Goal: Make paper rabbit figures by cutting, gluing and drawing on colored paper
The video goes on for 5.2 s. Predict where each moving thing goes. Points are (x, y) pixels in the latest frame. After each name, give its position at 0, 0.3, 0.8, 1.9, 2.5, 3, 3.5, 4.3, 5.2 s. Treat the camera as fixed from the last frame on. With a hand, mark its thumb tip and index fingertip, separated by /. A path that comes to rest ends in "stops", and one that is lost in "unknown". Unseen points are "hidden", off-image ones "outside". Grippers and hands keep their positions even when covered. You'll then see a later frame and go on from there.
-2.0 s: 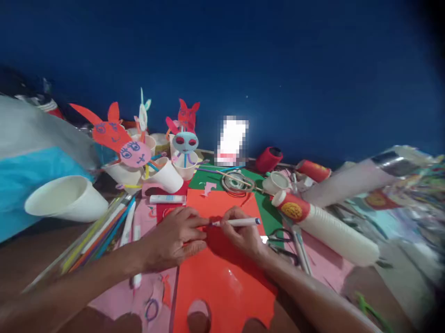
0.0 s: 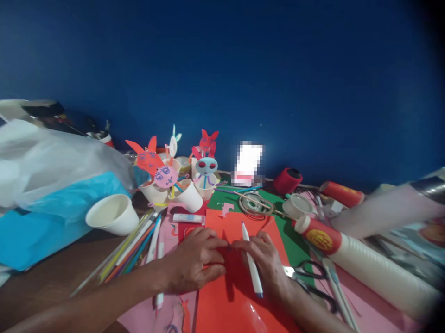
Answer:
white marker with blue end: (252, 261) (247, 261) (247, 259) (250, 255) (246, 248) (241, 251) (242, 245) (241, 247) (246, 245)
left hand: (224, 269)/(226, 270) (224, 271)/(224, 271) (222, 269)/(222, 271) (223, 269)/(219, 274) (224, 269)/(219, 274) (224, 269)/(218, 273) (185, 194)/(196, 211) unknown
right hand: (239, 262)/(234, 248) (242, 259)/(233, 251) (238, 263)/(232, 249) (243, 254)/(234, 246) (242, 245)/(234, 240) (240, 255)/(231, 245) (235, 247)/(231, 238) (240, 255)/(231, 236) (243, 251)/(234, 234)

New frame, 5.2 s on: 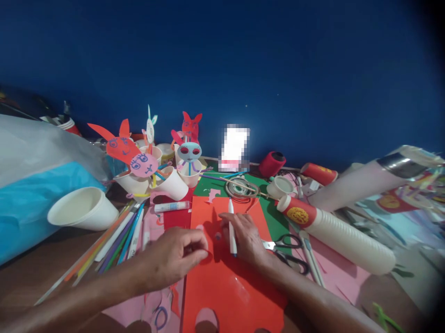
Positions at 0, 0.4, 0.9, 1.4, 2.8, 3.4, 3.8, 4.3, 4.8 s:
white marker with blue end: (232, 228) (232, 231) (232, 232) (229, 260) (235, 235) (241, 232) (240, 239) (238, 233) (236, 230)
small pink paper circle: (218, 237) (218, 237) (218, 237) (218, 237) (218, 237) (226, 230) hidden hidden hidden
small pink paper circle: (200, 228) (200, 228) (198, 227) (201, 230) hidden (198, 234) (202, 228) (213, 238) (217, 232)
left hand: (204, 250)/(203, 259) (192, 222)/(196, 228) (201, 226)/(199, 227) (205, 229)/(204, 231) (203, 229)/(199, 235) (198, 228)/(196, 235) (203, 227)/(202, 232) (213, 236)/(210, 241) (202, 228)/(210, 229)
right hand: (230, 234)/(221, 219) (227, 231)/(219, 221) (224, 231)/(218, 223) (221, 258)/(211, 254) (231, 232)/(221, 225) (239, 227)/(228, 225) (237, 231)/(226, 230) (221, 236)/(222, 229) (225, 232)/(222, 220)

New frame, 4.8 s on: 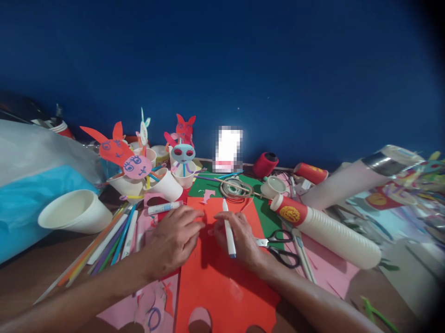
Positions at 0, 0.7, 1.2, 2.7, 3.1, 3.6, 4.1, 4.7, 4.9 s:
white marker with blue end: (229, 229) (218, 233) (246, 222) (229, 231) (228, 231) (228, 233) (230, 231) stops
left hand: (195, 229)/(203, 229) (198, 253)/(196, 259) (197, 238)/(206, 234) (192, 231)/(206, 234) stops
right hand: (218, 232)/(215, 220) (218, 241)/(207, 226) (242, 218)/(229, 211) (220, 231)/(217, 233) (219, 231)/(217, 235) (219, 233)/(217, 235) (220, 232)/(219, 234) (223, 229)/(222, 233) (224, 230)/(223, 234)

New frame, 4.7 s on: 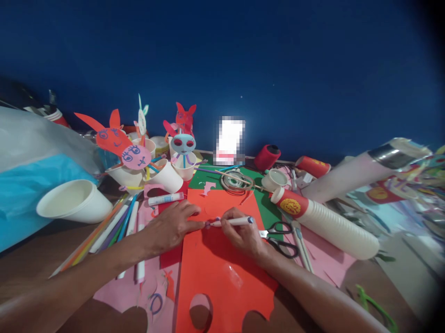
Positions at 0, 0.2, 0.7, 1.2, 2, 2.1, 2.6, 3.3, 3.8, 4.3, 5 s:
white marker with blue end: (232, 221) (233, 223) (230, 224) (232, 223) (236, 219) (236, 218) (231, 214) (237, 205) (241, 208) (246, 211) (246, 211)
small pink paper circle: (207, 225) (208, 226) (207, 225) (207, 225) (207, 225) (207, 225) (200, 219) (192, 220) (192, 220) hidden hidden
left hand: (191, 223)/(206, 225) (191, 224)/(206, 225) (191, 224)/(207, 226) (191, 224)/(206, 226) (191, 225)/(207, 226) (191, 225)/(206, 226) (189, 217)/(200, 220) (189, 212)/(194, 213) (192, 219)/(189, 221) (192, 221)/(192, 224) (191, 226)/(188, 228)
right hand: (224, 220)/(222, 224) (224, 221)/(223, 225) (221, 224)/(220, 227) (222, 222)/(221, 225) (227, 217)/(227, 222) (229, 215)/(227, 220) (230, 218)/(220, 206) (242, 216)/(231, 207) (237, 213)/(231, 208) (217, 222)/(214, 221) (206, 221)/(205, 222)

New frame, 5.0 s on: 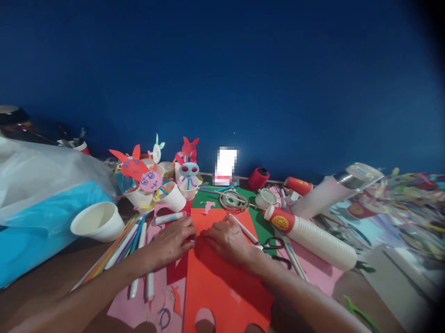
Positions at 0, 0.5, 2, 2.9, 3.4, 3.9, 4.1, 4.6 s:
small pink paper circle: hidden hidden (205, 232) (214, 230) (206, 231) (203, 230) (203, 232) (216, 217)
left hand: (196, 241)/(194, 244) (201, 236)/(197, 240) (203, 232)/(201, 235) (205, 235)/(203, 244) (204, 231)/(201, 238) (204, 231)/(200, 238) (203, 228)/(200, 237) (183, 207)/(180, 216)
right hand: (209, 237)/(208, 238) (205, 237)/(203, 235) (209, 227)/(209, 231) (218, 228)/(219, 233) (211, 230)/(211, 235) (207, 234)/(205, 236) (208, 231)/(207, 235) (219, 216)/(218, 220)

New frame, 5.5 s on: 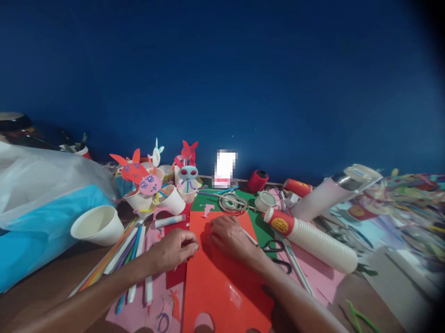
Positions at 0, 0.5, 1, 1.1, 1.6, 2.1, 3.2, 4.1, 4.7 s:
small pink paper circle: (209, 222) (206, 224) (200, 209) (201, 209) (203, 217) (204, 216) hidden (196, 227) (201, 242)
round red paper cutout: (188, 237) (195, 233) (193, 219) (193, 218) (192, 225) (194, 228) (194, 228) (190, 231) (194, 243)
left hand: (198, 245)/(195, 254) (202, 231)/(201, 234) (195, 218)/(193, 221) (195, 218)/(192, 220) (195, 223)/(192, 223) (196, 224)/(195, 221) (194, 225)/(194, 227) (197, 226)/(196, 233) (202, 238)/(196, 251)
right hand: (214, 234)/(213, 237) (209, 221)/(210, 226) (201, 207)/(202, 212) (202, 208)/(203, 212) (206, 218)/(206, 217) (206, 215)/(207, 216) (203, 224)/(199, 224) (237, 194)/(232, 195) (242, 217)/(245, 219)

